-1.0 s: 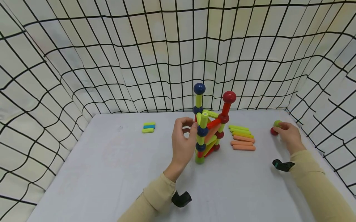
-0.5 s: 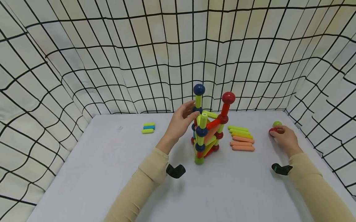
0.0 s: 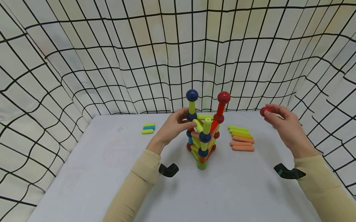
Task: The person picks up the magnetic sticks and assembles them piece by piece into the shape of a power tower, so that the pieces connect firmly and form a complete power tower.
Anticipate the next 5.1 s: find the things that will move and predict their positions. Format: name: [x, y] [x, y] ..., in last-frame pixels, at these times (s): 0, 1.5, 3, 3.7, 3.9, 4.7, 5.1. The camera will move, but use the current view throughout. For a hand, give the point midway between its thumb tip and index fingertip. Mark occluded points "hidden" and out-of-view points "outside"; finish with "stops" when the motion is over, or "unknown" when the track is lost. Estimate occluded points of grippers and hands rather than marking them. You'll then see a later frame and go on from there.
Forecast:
magnetic stick tower: [205, 133] [204, 127] stops
red magnetic ball: [265, 112] [221, 102] stops
long orange magnetic stick: [243, 148] [243, 148] [242, 150] [233, 112] [227, 113] [214, 100] [212, 103]
right hand: [258, 109] [228, 108] [235, 150] [226, 111] [218, 106] [211, 103] [209, 104]

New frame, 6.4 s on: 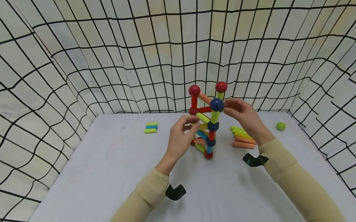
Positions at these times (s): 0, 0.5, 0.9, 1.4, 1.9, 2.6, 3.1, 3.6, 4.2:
red magnetic ball: [221, 87] [221, 87] [214, 87] [213, 87] [213, 87] [213, 87] [213, 86] [203, 85] [194, 95]
long orange magnetic stick: [205, 99] [205, 99] [203, 103] [203, 103] [203, 103] [203, 103] [203, 102] [204, 107] [205, 112]
long orange magnetic stick: [244, 145] [244, 145] [243, 144] [236, 130] [220, 101] [215, 98] [214, 102] [212, 101] [206, 102]
left hand: [192, 121] [188, 111] [186, 115] [186, 116] [186, 116] [186, 116] [186, 116] [190, 121] [187, 116]
right hand: [218, 107] [237, 126] [238, 145] [230, 132] [217, 108] [211, 109] [213, 114] [217, 115] [224, 113]

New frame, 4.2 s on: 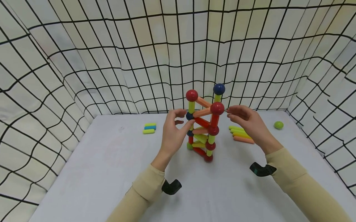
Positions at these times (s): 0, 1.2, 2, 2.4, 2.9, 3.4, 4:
long orange magnetic stick: [244, 140] [242, 143] [227, 111] [219, 102] [215, 102] stops
right hand: [222, 112] [235, 143] [221, 112] [214, 111] [211, 112] [213, 124] [209, 129]

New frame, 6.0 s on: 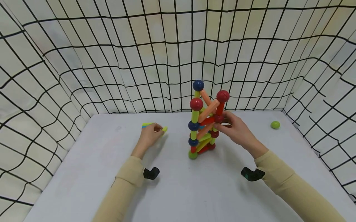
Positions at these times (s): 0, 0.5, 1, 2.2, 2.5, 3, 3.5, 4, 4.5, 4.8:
red magnetic ball: [196, 104] [196, 104] [196, 104] [196, 104] [195, 102] [194, 88] stops
long orange magnetic stick: [209, 111] [209, 111] [209, 111] [209, 111] [208, 110] [202, 96] [206, 99] stops
short lime magnetic stick: [164, 129] [188, 94] [194, 91] [197, 93] [199, 91] [209, 90] stops
short blue magnetic stick: [145, 127] [145, 127] [145, 127] [145, 127] [145, 127] [145, 127] [147, 129] [148, 130] [183, 109] [194, 98]
left hand: [157, 129] [177, 95] [185, 93] [184, 115] [186, 121] [182, 107] [152, 115] [141, 129] [173, 109] [183, 98]
right hand: [207, 120] [205, 120] [207, 120] [207, 121] [208, 123] [198, 134] [217, 117] [211, 114] stops

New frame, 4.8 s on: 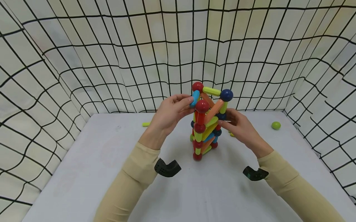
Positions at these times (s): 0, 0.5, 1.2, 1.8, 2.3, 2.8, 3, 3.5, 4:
red magnetic ball: [197, 88] [197, 88] [198, 86] [223, 90] stops
long orange magnetic stick: [214, 111] [214, 111] [214, 111] [197, 109] [195, 110] [195, 110] [195, 110] [195, 110] hidden
short lime magnetic stick: [212, 91] [212, 91] [212, 91] [216, 98] stops
short blue magnetic stick: [195, 99] [199, 95] [200, 95] [208, 90] stops
short lime magnetic stick: [147, 125] [147, 125] [147, 125] [147, 125] [150, 124] [146, 127] [148, 128] [184, 114] [195, 98]
left hand: [184, 98] [189, 95] [192, 125] [178, 111] [148, 121] [139, 126] [143, 127] [175, 111] [185, 98]
right hand: [211, 116] [212, 116] [210, 119] [204, 133] [215, 116] [217, 114] [216, 113] stops

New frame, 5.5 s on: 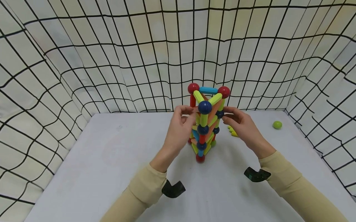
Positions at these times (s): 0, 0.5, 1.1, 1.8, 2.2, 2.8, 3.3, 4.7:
red magnetic ball: [224, 92] [223, 99] [221, 100] [221, 100] [221, 99] [221, 94] stops
long orange magnetic stick: [214, 110] [206, 113] [204, 113] [204, 113] [204, 112] [204, 107] stops
short lime magnetic stick: [215, 99] [208, 100] [205, 100] [205, 100] [205, 100] [205, 95] stops
short lime magnetic stick: [199, 97] [196, 93] [195, 92] [195, 92] [195, 91] [196, 87] stops
long yellow magnetic stick: [235, 134] [235, 134] [241, 137] [226, 79] [201, 82] [202, 78] stops
left hand: [190, 111] [186, 120] [183, 118] [185, 120] [186, 122] [186, 118] stops
right hand: [215, 113] [223, 119] [237, 139] [217, 85] [195, 86] [194, 82] [217, 88] [234, 133]

